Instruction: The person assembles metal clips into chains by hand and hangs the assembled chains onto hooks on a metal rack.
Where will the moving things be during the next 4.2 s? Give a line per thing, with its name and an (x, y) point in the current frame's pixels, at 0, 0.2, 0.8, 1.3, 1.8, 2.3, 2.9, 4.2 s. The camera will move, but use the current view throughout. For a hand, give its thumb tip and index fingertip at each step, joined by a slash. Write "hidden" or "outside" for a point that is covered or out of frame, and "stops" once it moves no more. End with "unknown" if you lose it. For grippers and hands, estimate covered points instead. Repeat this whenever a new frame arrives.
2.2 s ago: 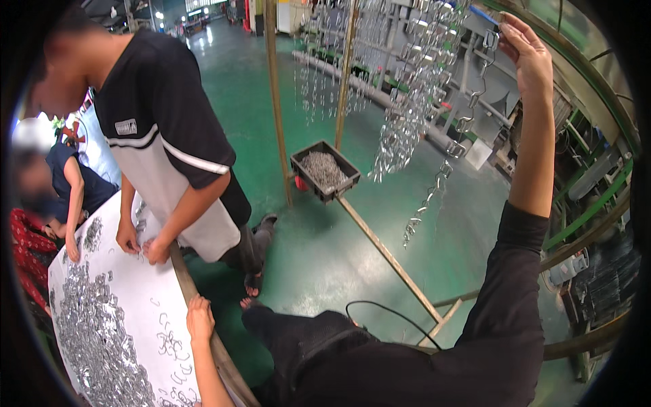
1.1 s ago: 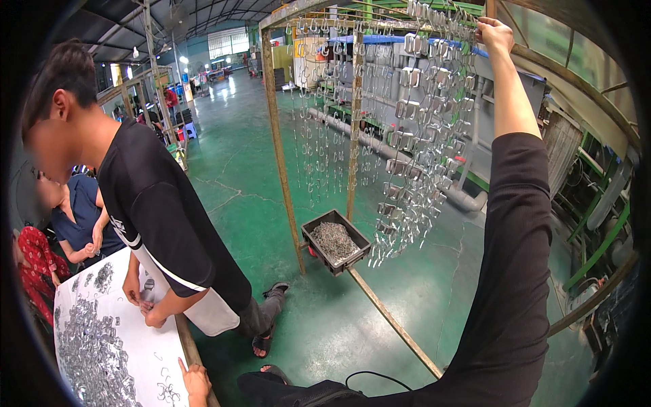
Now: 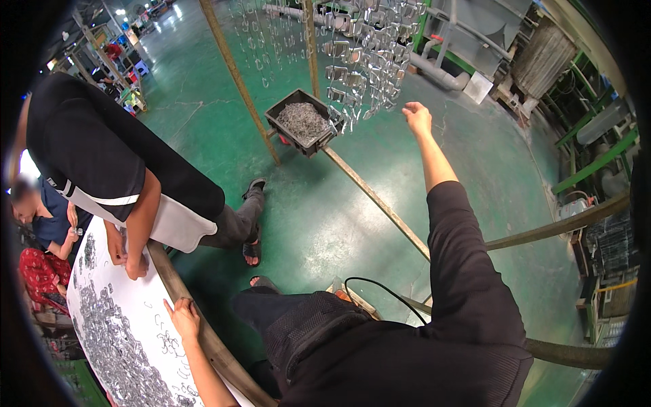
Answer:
small shiny metal clip: hidden (395, 109) (390, 112) (319, 194) (193, 333) (189, 349) (185, 360) (202, 369)
left hand: (189, 305)/(190, 303) (189, 307)/(190, 305) (191, 308)/(191, 304) (201, 296)/(201, 291) (200, 332)/(172, 325) (193, 350)/(187, 346) (194, 362)/(196, 361) (203, 369)/(207, 367)
right hand: (402, 109)/(406, 105) (395, 109)/(400, 105) (395, 110)/(400, 109) (326, 186)/(328, 184) (192, 327)/(190, 323) (187, 349)/(187, 345) (176, 358)/(178, 355) (188, 365)/(194, 366)

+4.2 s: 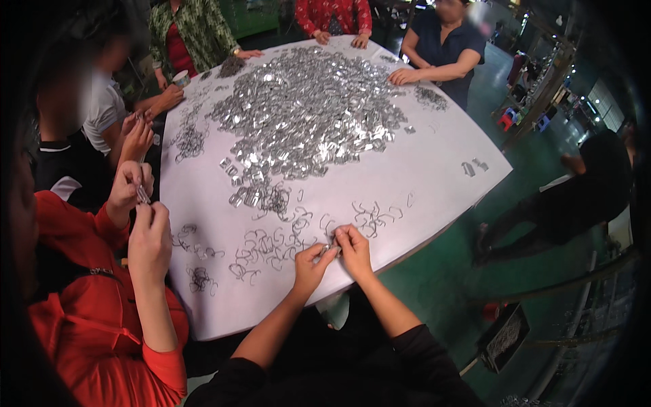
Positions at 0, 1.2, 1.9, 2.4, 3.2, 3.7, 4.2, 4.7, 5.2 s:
small shiny metal clip: (331, 247) (335, 244) (340, 237) (334, 242) (337, 240) (334, 240) (337, 236) stops
left hand: (332, 251)/(332, 255) (338, 252)/(331, 259) (329, 233)/(339, 234) (338, 248)/(340, 251) (329, 246)/(330, 237) (329, 245)/(330, 237) (331, 245)/(332, 234) (328, 245)/(327, 233) (327, 243)/(326, 235)

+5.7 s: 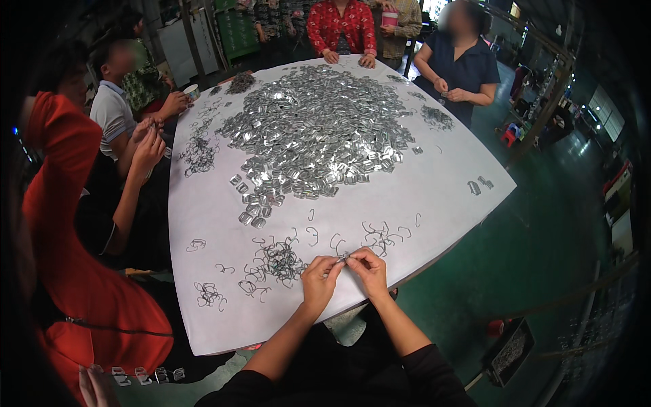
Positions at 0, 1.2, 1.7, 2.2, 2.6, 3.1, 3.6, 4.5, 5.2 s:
small shiny metal clip: (343, 258) (344, 258) (345, 257) (342, 260) (328, 251) (326, 250) (323, 248) (396, 245) (398, 248)
left hand: (340, 264)/(338, 259) (342, 265)/(338, 257) (343, 264)/(340, 256) (337, 263)/(334, 257) (324, 255)/(321, 252) (321, 253)/(317, 253) (322, 251)/(318, 253) (398, 243)/(393, 244) (397, 244)/(396, 240)
right hand: (347, 261)/(348, 261) (348, 262)/(350, 259) (348, 262)/(351, 259) (343, 265)/(346, 261) (331, 262)/(333, 256) (329, 260)/(331, 255) (368, 270)/(377, 256) (437, 363)/(434, 363) (445, 340)/(439, 344)

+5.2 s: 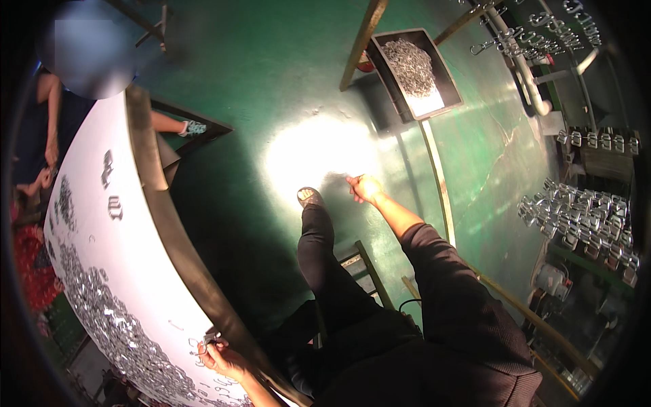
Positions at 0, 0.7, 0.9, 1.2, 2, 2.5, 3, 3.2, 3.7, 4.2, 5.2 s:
small shiny metal clip: (211, 337) (229, 372) (230, 382) (227, 372) stops
left hand: (207, 348)/(203, 342) (237, 373)/(235, 376) (234, 377)/(231, 382) (233, 375)/(229, 378) stops
right hand: (349, 183)/(352, 190) (231, 370)/(220, 370) (234, 384)/(227, 381) (230, 369)/(228, 365) (226, 365)/(226, 363) (228, 366)/(226, 363) (227, 364)/(226, 362) (226, 364)/(226, 363) (229, 367)/(227, 366) stops

